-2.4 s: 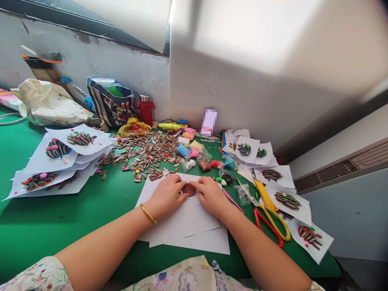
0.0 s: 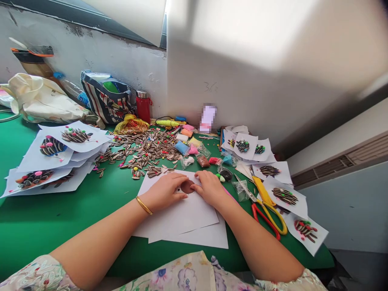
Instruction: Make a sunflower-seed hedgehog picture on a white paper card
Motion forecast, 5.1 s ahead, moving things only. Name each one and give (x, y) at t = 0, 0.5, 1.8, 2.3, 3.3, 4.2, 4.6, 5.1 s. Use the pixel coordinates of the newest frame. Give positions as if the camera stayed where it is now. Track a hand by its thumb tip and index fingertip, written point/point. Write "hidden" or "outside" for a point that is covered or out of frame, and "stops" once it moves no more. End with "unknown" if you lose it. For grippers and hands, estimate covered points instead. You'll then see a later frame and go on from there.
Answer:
left hand: (186, 196)/(191, 184) (185, 197)/(191, 184) (185, 199)/(191, 183) (185, 199)/(188, 176) stops
right hand: (192, 185)/(195, 178) (194, 184)/(194, 174) (187, 191)/(188, 173) (195, 194)/(187, 192) (190, 197)/(181, 193) (191, 193)/(181, 190) (190, 193)/(181, 188) (190, 190)/(183, 187)

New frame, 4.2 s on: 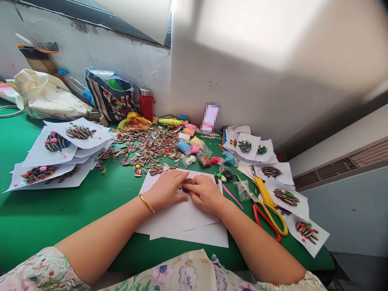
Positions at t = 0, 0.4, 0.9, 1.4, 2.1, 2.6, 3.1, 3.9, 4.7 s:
left hand: (186, 197)/(190, 175) (186, 197)/(190, 176) (186, 197)/(190, 176) (186, 198)/(190, 175) (186, 198)/(190, 175) (187, 198)/(190, 181) stops
right hand: (192, 191)/(183, 188) (191, 191)/(182, 186) (191, 189)/(184, 186) (192, 186)/(185, 183) (194, 184)/(187, 180) (198, 184)/(190, 181) (200, 184)/(192, 179) (203, 187)/(194, 184) (204, 191)/(194, 190)

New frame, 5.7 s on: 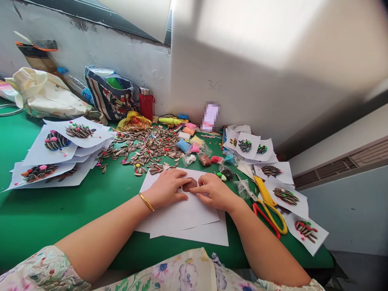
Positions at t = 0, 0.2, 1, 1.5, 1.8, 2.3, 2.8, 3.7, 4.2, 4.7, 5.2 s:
left hand: (187, 197)/(192, 183) (187, 197)/(191, 183) (189, 197)/(192, 183) (187, 196)/(191, 174) stops
right hand: (197, 195)/(190, 193) (196, 197)/(187, 195) (191, 196)/(183, 194) (191, 194)/(183, 191) (191, 193)/(183, 188) (191, 191)/(182, 184) (195, 188)/(187, 183) (193, 192)/(185, 186) (193, 190)/(187, 184) (192, 191)/(184, 185) (190, 192)/(182, 184)

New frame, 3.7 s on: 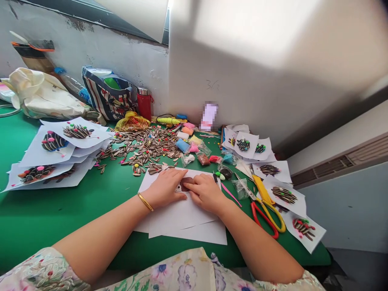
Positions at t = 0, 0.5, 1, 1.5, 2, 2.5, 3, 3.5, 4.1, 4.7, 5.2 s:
right hand: (191, 191)/(184, 186) (192, 190)/(186, 184) (191, 191)/(183, 184) (189, 191)/(181, 184) (188, 190)/(180, 184) (187, 189)/(181, 183) (188, 187)/(182, 181) (187, 190)/(180, 184) (187, 190)/(180, 184) (200, 179)/(193, 176) (200, 181)/(193, 178)

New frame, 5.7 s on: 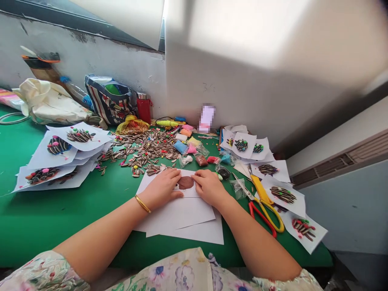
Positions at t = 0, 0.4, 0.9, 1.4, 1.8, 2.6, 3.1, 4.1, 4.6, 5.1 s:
left hand: (183, 194)/(184, 177) (183, 194)/(183, 176) (183, 194)/(184, 178) (183, 195)/(184, 177) (183, 195)/(184, 176) (182, 193)/(189, 187) (185, 191)/(190, 190) stops
right hand: (197, 183)/(190, 178) (192, 193)/(182, 186) (188, 192)/(179, 183) (195, 191)/(183, 185) (192, 192)/(183, 187) (197, 189)/(189, 183) (196, 189)/(188, 181) (195, 186)/(187, 179) (195, 184)/(189, 179) (196, 184)/(190, 181)

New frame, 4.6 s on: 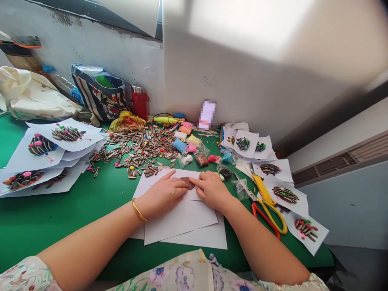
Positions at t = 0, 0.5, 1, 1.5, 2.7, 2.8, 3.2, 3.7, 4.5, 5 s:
left hand: (184, 194)/(193, 194) (184, 194)/(193, 194) (184, 194)/(192, 194) (184, 194)/(192, 194) (172, 179)/(185, 172) (173, 180)/(185, 172) (174, 181)/(187, 174) (174, 181)/(186, 175) (175, 182)/(187, 176) (180, 198)/(187, 173)
right hand: (197, 186)/(189, 180) (197, 185)/(190, 182) (197, 185)/(191, 182) (193, 186)/(188, 180) (198, 180)/(191, 171) (198, 181)/(191, 172) (197, 184)/(187, 178) (196, 190)/(185, 187) (193, 196)/(183, 194) (184, 190)/(185, 173)

